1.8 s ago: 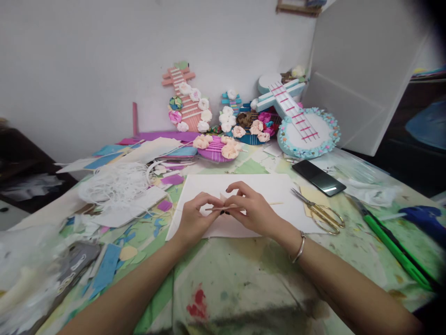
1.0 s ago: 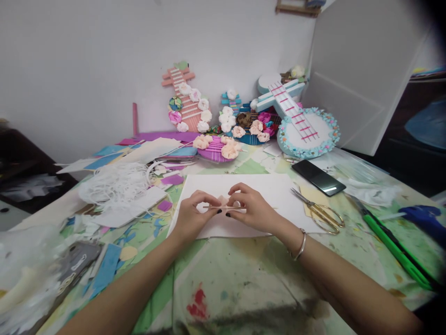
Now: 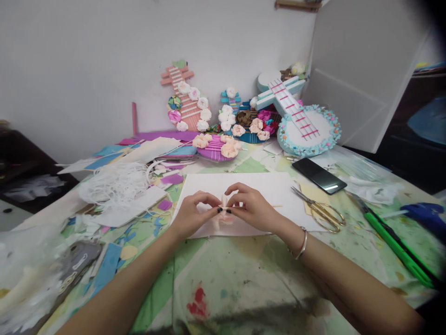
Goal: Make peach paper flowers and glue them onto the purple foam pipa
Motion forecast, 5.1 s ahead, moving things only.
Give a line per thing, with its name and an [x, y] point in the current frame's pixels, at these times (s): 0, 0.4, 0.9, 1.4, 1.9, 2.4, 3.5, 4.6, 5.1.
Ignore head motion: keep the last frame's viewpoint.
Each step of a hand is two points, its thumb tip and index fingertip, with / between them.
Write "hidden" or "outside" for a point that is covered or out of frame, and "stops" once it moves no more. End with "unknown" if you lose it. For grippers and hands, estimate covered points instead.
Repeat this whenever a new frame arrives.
peach crepe paper piece: [224, 212] [224, 213] [224, 214] [223, 214] [220, 218] [218, 215] [218, 211] [219, 200] [219, 202]
left hand: [221, 208]/[221, 206] [222, 208]/[221, 206] [221, 210]/[221, 207] [222, 209]/[221, 205] [223, 207]/[217, 206] [221, 208]/[214, 207] [219, 199]/[211, 202] [226, 211]/[213, 194] [228, 211]/[219, 209]

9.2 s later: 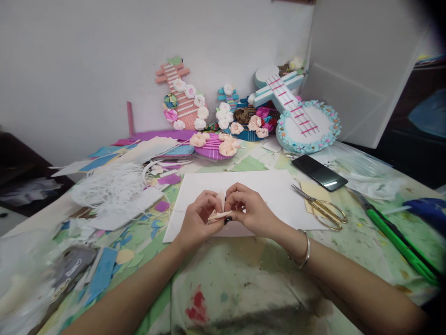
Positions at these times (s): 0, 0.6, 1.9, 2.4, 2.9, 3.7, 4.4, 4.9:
thin wooden skewer: [238, 211] [238, 211] [237, 208] [239, 201] [261, 182] [242, 205] stops
left hand: [230, 218]/[220, 217] [228, 218]/[220, 217] [222, 211]/[221, 214] [217, 204]/[214, 207] [219, 205]/[214, 208] [228, 218]/[223, 217] [224, 211]/[221, 202] [226, 209]/[226, 201]
right hand: [227, 214]/[228, 216] [227, 214]/[227, 215] [228, 211]/[227, 213] [234, 203]/[233, 204] [244, 187]/[244, 187] [230, 214]/[231, 208] [230, 208]/[229, 205] [233, 202]/[222, 203]

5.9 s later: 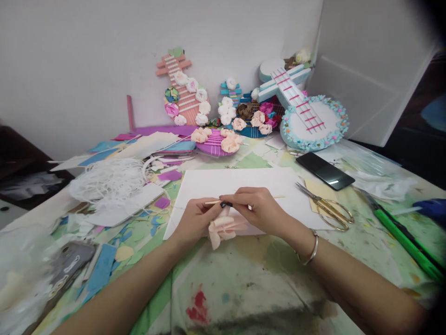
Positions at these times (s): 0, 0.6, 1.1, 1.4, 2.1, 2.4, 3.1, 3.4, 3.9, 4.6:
peach crepe paper piece: [223, 226] [223, 225] [225, 214] [225, 215] [223, 220] [223, 219] [225, 219] [227, 210] [228, 207] [225, 210]
left hand: [227, 203]/[227, 212] [224, 207]/[232, 210] [223, 208]/[234, 201] [226, 207]/[234, 206] [229, 207]/[235, 205] [226, 207]/[234, 205] [226, 211]/[234, 211] [225, 210]/[237, 202] [224, 211]/[238, 201] [222, 213]/[230, 208]
right hand: [233, 202]/[219, 199] [232, 201]/[229, 206] [230, 201]/[234, 204] [232, 201]/[235, 206] [231, 202]/[236, 206] [235, 201]/[235, 207] [230, 204]/[236, 210] [229, 203]/[237, 208] stops

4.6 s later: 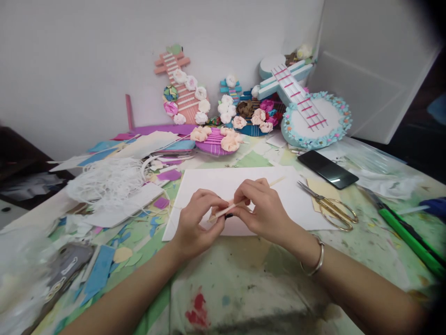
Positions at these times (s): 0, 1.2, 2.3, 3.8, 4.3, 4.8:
peach crepe paper piece: [224, 210] [226, 197] [226, 206] [229, 208] [224, 210] [229, 200]
left hand: [222, 214]/[230, 208] [218, 206]/[225, 201] [213, 212]/[224, 202] [223, 214]/[230, 217] [219, 218]/[226, 208] [221, 207]/[223, 207]
right hand: [227, 207]/[239, 206] [232, 201]/[239, 200] [232, 199]/[245, 199] [235, 197]/[246, 198] [233, 198]/[244, 197] [231, 202]/[240, 202]

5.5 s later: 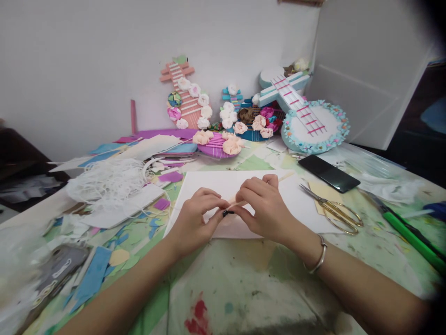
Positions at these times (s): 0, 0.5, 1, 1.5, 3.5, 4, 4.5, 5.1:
peach crepe paper piece: [232, 205] [230, 205] [229, 212] [229, 213] [228, 193] [229, 193] [228, 194] [224, 194]
left hand: [225, 210]/[233, 209] [227, 211]/[231, 210] [225, 208]/[232, 207] [223, 212]/[232, 210] [217, 205]/[217, 206] [215, 206]/[218, 207] [214, 207]/[217, 209] [212, 201]/[219, 203]

